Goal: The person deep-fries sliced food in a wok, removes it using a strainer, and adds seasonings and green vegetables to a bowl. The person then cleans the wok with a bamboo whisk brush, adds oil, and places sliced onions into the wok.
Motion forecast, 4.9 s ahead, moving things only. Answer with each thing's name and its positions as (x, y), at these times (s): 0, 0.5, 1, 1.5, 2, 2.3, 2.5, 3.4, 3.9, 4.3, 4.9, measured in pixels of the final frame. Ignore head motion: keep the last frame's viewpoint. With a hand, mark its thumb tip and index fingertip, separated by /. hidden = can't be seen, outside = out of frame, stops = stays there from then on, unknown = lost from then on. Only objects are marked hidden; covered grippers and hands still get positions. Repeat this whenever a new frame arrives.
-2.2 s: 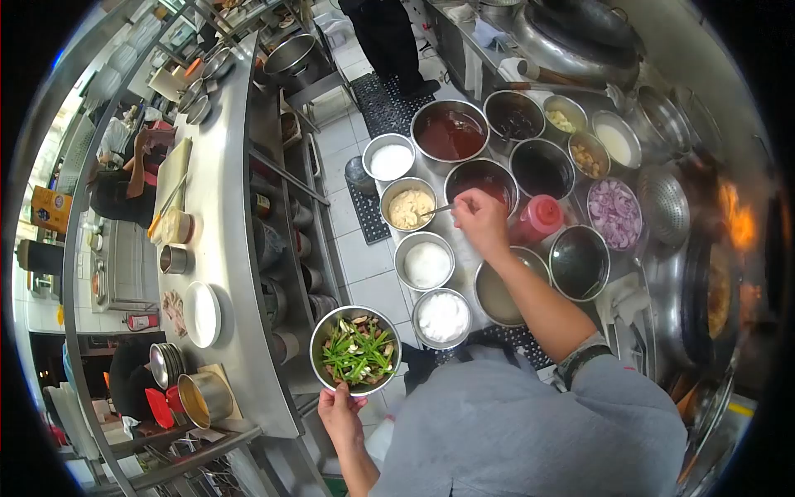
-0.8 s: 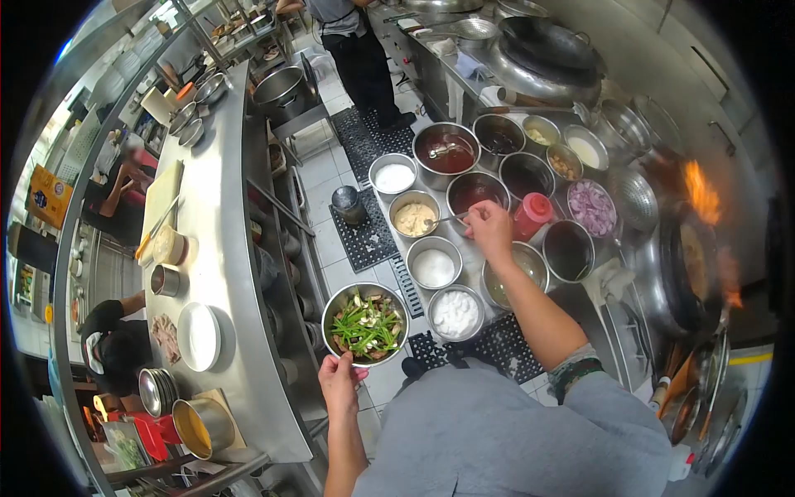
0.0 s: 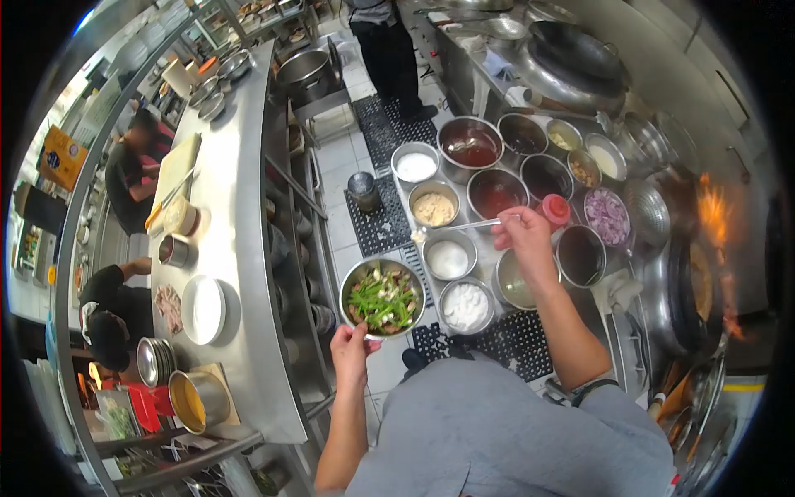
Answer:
steel bowl of green vegetables: (381, 297) (392, 295) (384, 304) (397, 306) (401, 309) (399, 315) (400, 319) (397, 324) (397, 322) (414, 309) (439, 309)
small metal seasoning spoon: (460, 226) (465, 255) (471, 255) (464, 253) (490, 294) (487, 306) (487, 304) (486, 308) (503, 306) (475, 246) (468, 251)
left hand: (362, 323)/(360, 333) (368, 323)/(366, 333) (364, 328)/(361, 339) (373, 330)/(369, 340) (376, 332)/(372, 344) (375, 338)/(371, 349) (374, 340)/(370, 351) (370, 345)/(367, 353) (372, 342)/(367, 352) (385, 335)/(380, 347) (427, 348)/(427, 352)
right hand: (504, 215)/(499, 216) (488, 251)/(486, 252) (514, 248)/(511, 250) (490, 248)/(488, 250) (518, 292)/(519, 290) (514, 309)/(514, 306) (517, 304)/(515, 304) (514, 312)/(513, 312) (544, 307)/(540, 308) (500, 248)/(504, 243) (524, 159)/(515, 154)

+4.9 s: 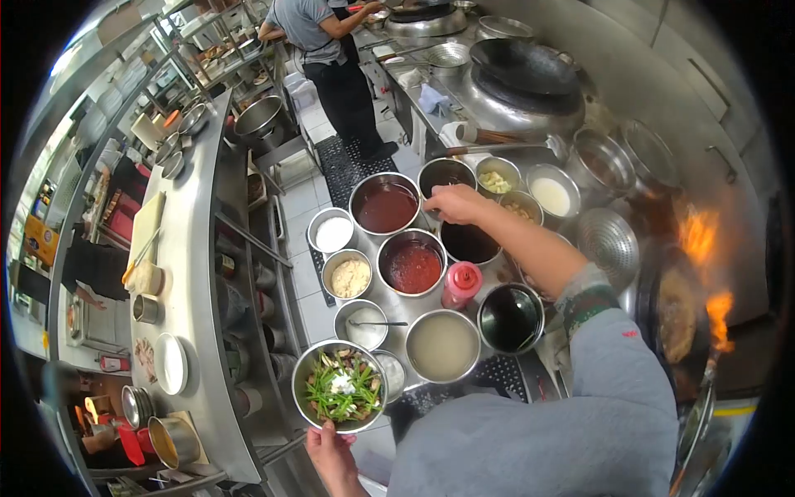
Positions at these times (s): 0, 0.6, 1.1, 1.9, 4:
steel bowl of green vegetables: (339, 386) (345, 382) (361, 310) (407, 219) hidden
small metal sauce ladle: hidden (463, 186) (470, 186) (486, 178) hidden
left hand: (325, 422)/(327, 424) (334, 420)/(335, 423) (339, 348)/(340, 356) (385, 250)/(386, 262) (454, 369)/(455, 347)
right hand: (442, 216)/(433, 211) (473, 175)/(484, 176) (488, 186)/(493, 198) (515, 174)/(515, 188) (676, 471)/(685, 466)

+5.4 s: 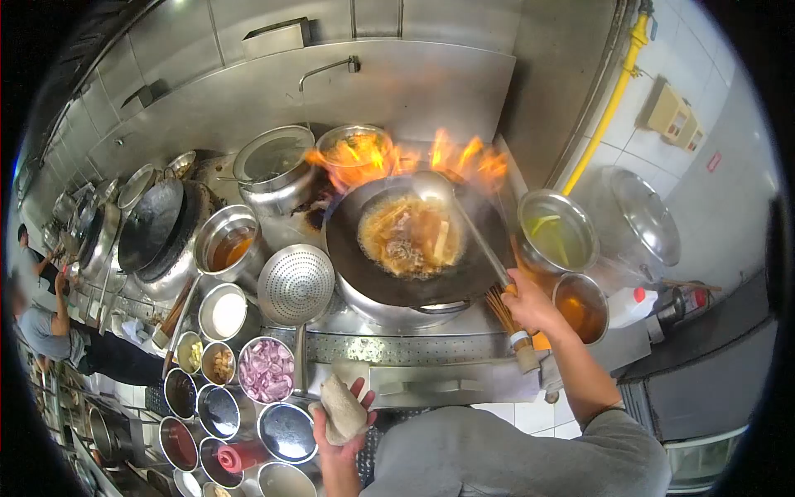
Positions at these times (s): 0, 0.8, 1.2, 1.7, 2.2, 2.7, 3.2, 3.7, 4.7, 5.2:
long steel ladle with wooden handle: (476, 239) (468, 275) (491, 250) (479, 250) (465, 281) (476, 253) (560, 226) (568, 232) (579, 238) hidden
folded grey cloth: (342, 409) (352, 391) (353, 391) (357, 400) (357, 398) (364, 392) (421, 341) (437, 323) (429, 369) outside
left hand: (306, 406)/(337, 380) (320, 395)/(355, 371) (320, 392)/(360, 373) (339, 404)/(360, 385) (346, 405)/(361, 389) (358, 397)/(366, 383) (393, 316)/(417, 322) (434, 305)/(443, 303) (417, 359)/(421, 353) outside/(337, 493)
right hand: (506, 295)/(511, 275) (526, 325)/(512, 317) (529, 325)/(528, 301) (504, 310)/(504, 292) (522, 323)/(503, 318) (529, 337)/(527, 304) (585, 301)/(585, 275) (592, 285)/(595, 265) (460, 385)/(454, 371) (425, 376)/(430, 371)

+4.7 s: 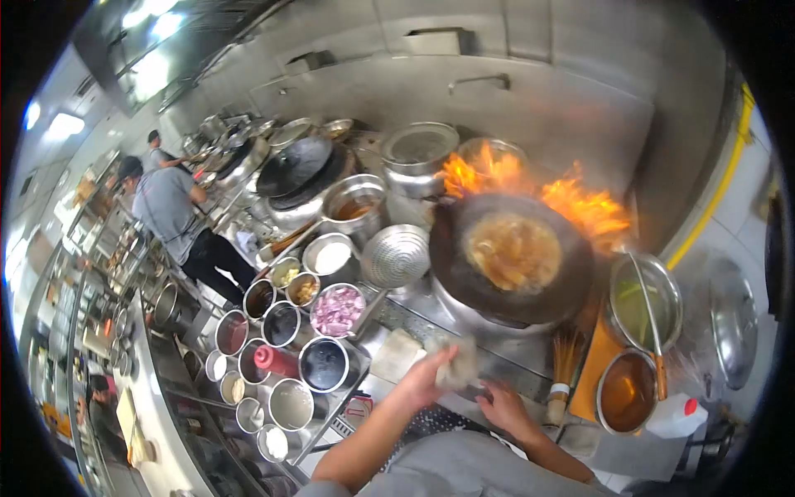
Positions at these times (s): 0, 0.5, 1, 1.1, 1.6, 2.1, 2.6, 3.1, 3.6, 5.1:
folded grey cloth: (456, 364) (316, 440) (293, 444) (297, 447) (288, 446) (288, 444) (290, 442) (288, 440) (290, 445) (328, 424)
left hand: (450, 349)/(460, 350) (315, 443)/(322, 426) (292, 447)/(292, 425) (295, 450)/(295, 427) (288, 449)/(288, 428) (289, 448)/(288, 425) (291, 446)/(289, 422) (289, 442)/(285, 421) (292, 446)/(287, 425) (333, 431)/(332, 407)
right hand: (480, 400)/(483, 386) (459, 378)/(467, 378) (466, 372)/(474, 375) (468, 373)/(477, 375) (467, 373)/(477, 377) (469, 372)/(478, 377) (471, 372)/(480, 377) (481, 365)/(489, 369) (475, 369)/(484, 369) (462, 380)/(467, 381)

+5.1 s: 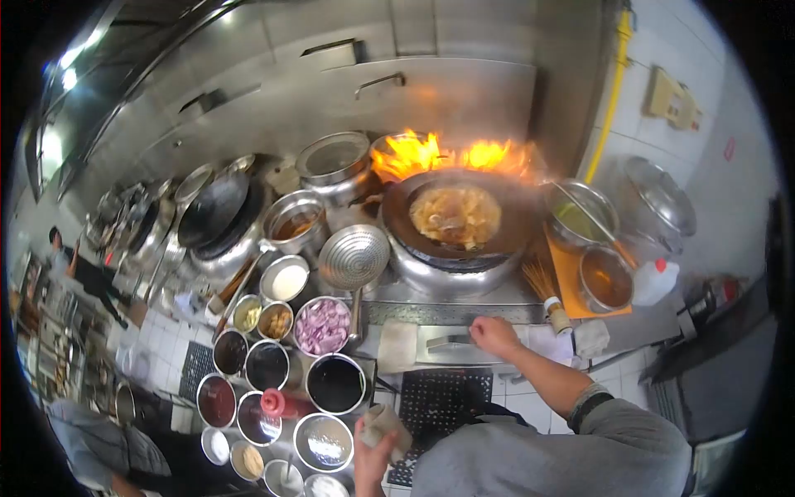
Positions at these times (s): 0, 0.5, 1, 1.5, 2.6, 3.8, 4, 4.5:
long steel ladle with wooden handle: (588, 216) (588, 216) (588, 216) (588, 216) (580, 183) (476, 152) (459, 148) (434, 138)
folded grey cloth: (385, 431) (416, 411) (434, 360) (491, 269) (490, 277) (422, 313) (408, 315) (393, 315)
large black wok: (457, 219) (457, 219) (457, 219) (461, 218) (465, 220) (443, 228) (430, 228) (416, 223)
left hand: (396, 434)/(377, 413) (422, 412)/(408, 392) (412, 348)/(426, 345) (482, 253)/(486, 255) (476, 263)/(487, 263) (416, 303)/(434, 299) (402, 303)/(419, 299) (386, 301)/(404, 296)
right hand: (474, 330)/(477, 331) (477, 330)/(477, 331) (477, 332)/(477, 333) (603, 239)/(603, 234) (609, 253)/(606, 248) (541, 173)/(523, 151) (522, 162)/(503, 141) (483, 140)/(463, 122)

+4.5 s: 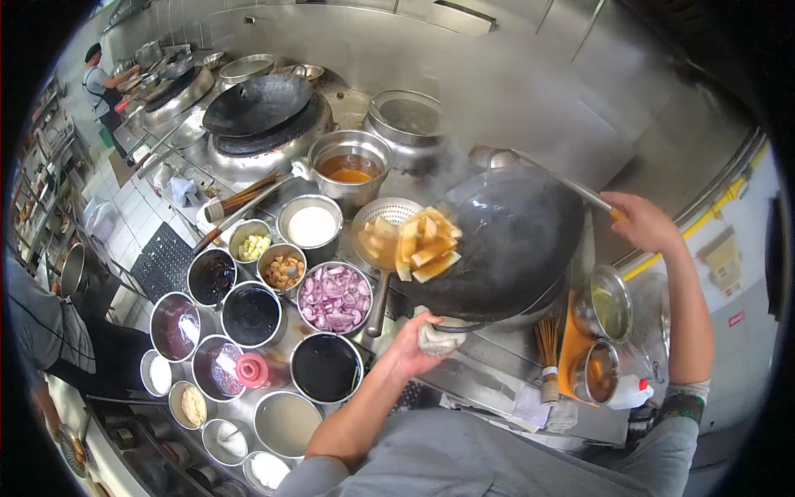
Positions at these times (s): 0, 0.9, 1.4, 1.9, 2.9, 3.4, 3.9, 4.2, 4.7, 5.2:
long steel ladle with wooden handle: (559, 179) (530, 155) (453, 129) (469, 204) (449, 132) (473, 122) (540, 192) (564, 237) (608, 294) (623, 306)
folded grey cloth: (439, 335) (482, 302) (483, 311) (412, 339) (412, 345) stops
large black wok: (492, 245) (502, 234) (513, 248) stops
perforated steel strainer with handle: (386, 232) (386, 232) (386, 232) (386, 232) (386, 232) (394, 234) (391, 241) (398, 242) (432, 246) (432, 246)
left hand: (437, 317)/(453, 317) (489, 297)/(478, 292) (499, 302)/(483, 306) (428, 346)/(405, 326) (430, 340)/(411, 320) (390, 310)/(393, 315) (397, 315)/(398, 322) (398, 325)/(386, 314) (538, 319)/(536, 302) (550, 324)/(544, 322)
right hand: (620, 227)/(608, 195) (555, 152)/(552, 139) (483, 131)/(485, 133) (517, 213)/(510, 217) (452, 167)/(454, 165) (513, 121)/(512, 123) (587, 208)/(581, 211) (604, 268)/(600, 268) (631, 365)/(628, 339) (625, 362)/(632, 345)

